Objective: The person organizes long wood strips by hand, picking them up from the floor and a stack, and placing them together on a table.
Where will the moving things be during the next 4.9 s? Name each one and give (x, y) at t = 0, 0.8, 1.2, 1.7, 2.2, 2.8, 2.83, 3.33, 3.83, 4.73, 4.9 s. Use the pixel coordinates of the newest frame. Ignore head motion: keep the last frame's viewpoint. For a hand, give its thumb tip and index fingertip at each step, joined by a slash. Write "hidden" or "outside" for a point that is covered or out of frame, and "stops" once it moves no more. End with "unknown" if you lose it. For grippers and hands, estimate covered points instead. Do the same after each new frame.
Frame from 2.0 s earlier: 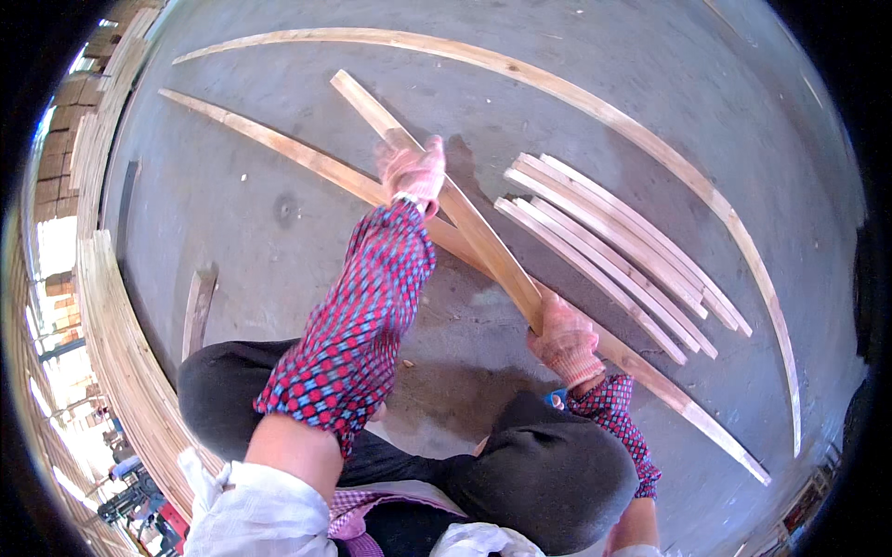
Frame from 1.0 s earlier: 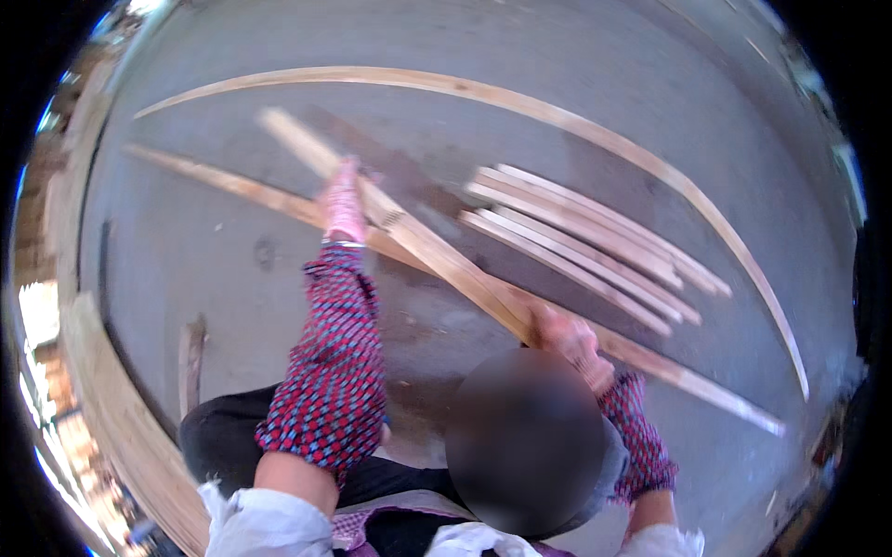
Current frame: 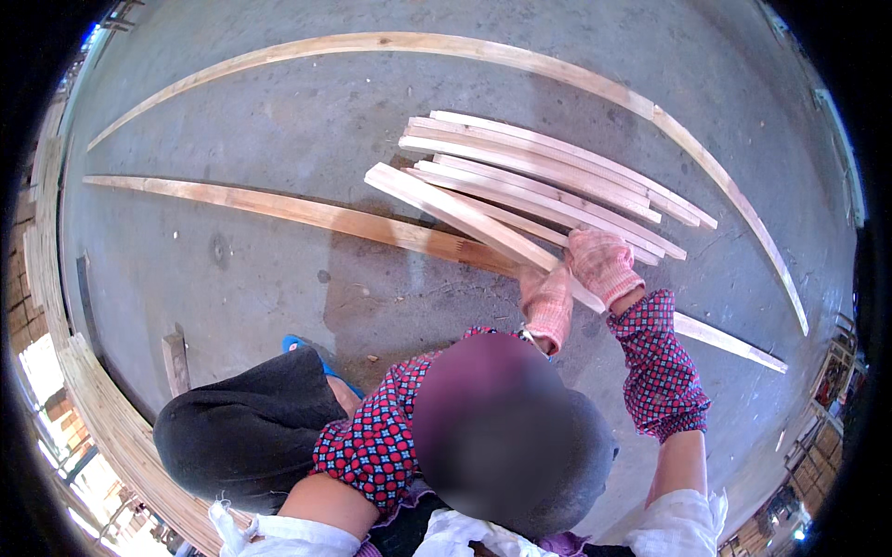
bundle of wood strips: (551, 178) (547, 184) (549, 177) (552, 184) (609, 134) (375, 61) (372, 60) (415, 38) (394, 47) (499, 71) (534, 72)
pale wood strip: (488, 233) (501, 232) (497, 214) (527, 223) hidden hidden hidden hidden hidden hidden hidden
left hand: (562, 264)/(544, 261) (545, 242)/(544, 251) (546, 244)/(542, 254) (544, 158)/(548, 115) (519, 134)/(507, 71) (422, 141)/(406, 99) (428, 144)/(411, 100) (444, 152)/(437, 112) (420, 153)/(411, 125) (488, 161)/(494, 138) (519, 153)/(532, 120)
right hand: (572, 253)/(580, 248) (545, 161)/(563, 144) (540, 160)/(560, 129) (545, 219)/(519, 217) (553, 176)/(539, 185) (526, 160)/(574, 129) (522, 160)/(571, 128) (530, 164)/(577, 123) (502, 173)/(555, 130) (550, 188)/(573, 181) (570, 173)/(595, 168)

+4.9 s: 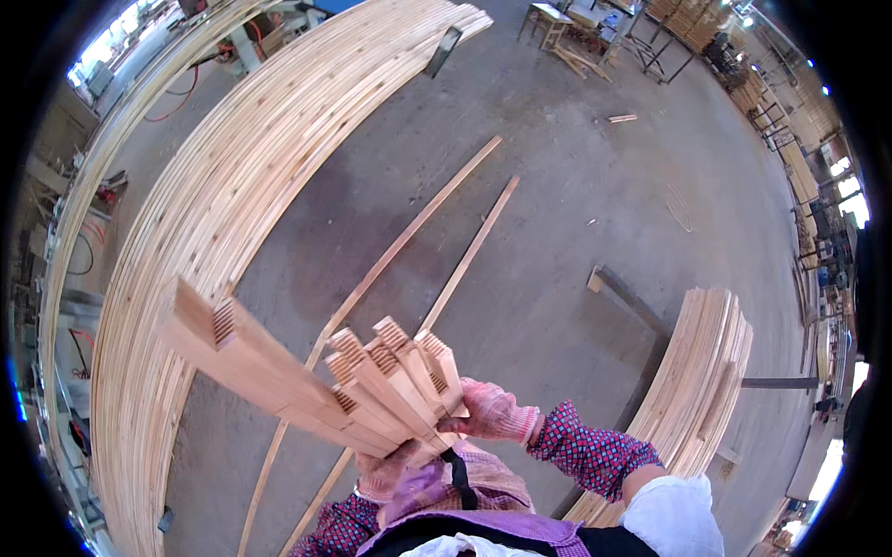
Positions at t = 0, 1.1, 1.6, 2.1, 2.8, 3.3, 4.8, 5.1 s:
bundle of wood strips: (348, 390) (652, 79) (651, 35) outside outside outside outside outside
short wood block: hidden hidden hidden outside outside outside (625, 12) (639, 15)
left hand: (415, 442)/(390, 415) (618, 80)/(607, 70) (619, 22)/(612, 21) outside outside outside (620, 16)/(623, 18) (630, 17)/(635, 18)
right hand: (441, 427)/(439, 389) (613, 114)/(608, 114) (617, 50)/(615, 54) outside/(574, 3) outside outside outside outside

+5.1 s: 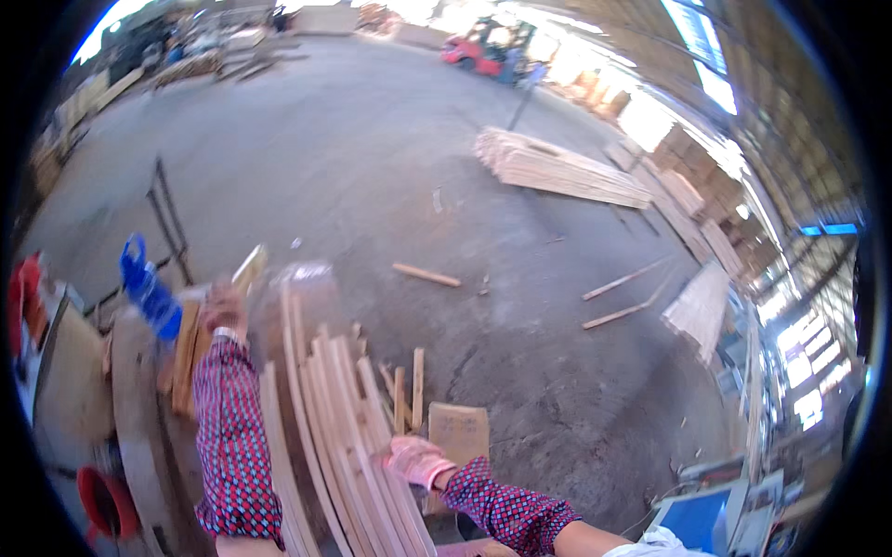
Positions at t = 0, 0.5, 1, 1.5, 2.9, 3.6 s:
bundle of wood strips: (346, 439) (359, 444) (360, 444) (367, 454) (347, 426) (297, 433)
short wood block: (244, 276) (191, 359) (189, 364) (169, 432) (181, 464) (181, 464)
row of wood strips: (283, 466) (283, 466) (283, 466) (283, 466) (276, 470) (241, 435)
left hand: (240, 306)/(235, 293) (200, 386)/(177, 365) (222, 398)/(189, 369) (211, 460)/(175, 432) outside/(284, 547) (250, 544)/(234, 539)
right hand: (383, 458)/(402, 454) (392, 459)/(419, 451) (397, 458)/(423, 448) (393, 455)/(419, 447) (372, 428)/(389, 418) (340, 467)/(349, 455)

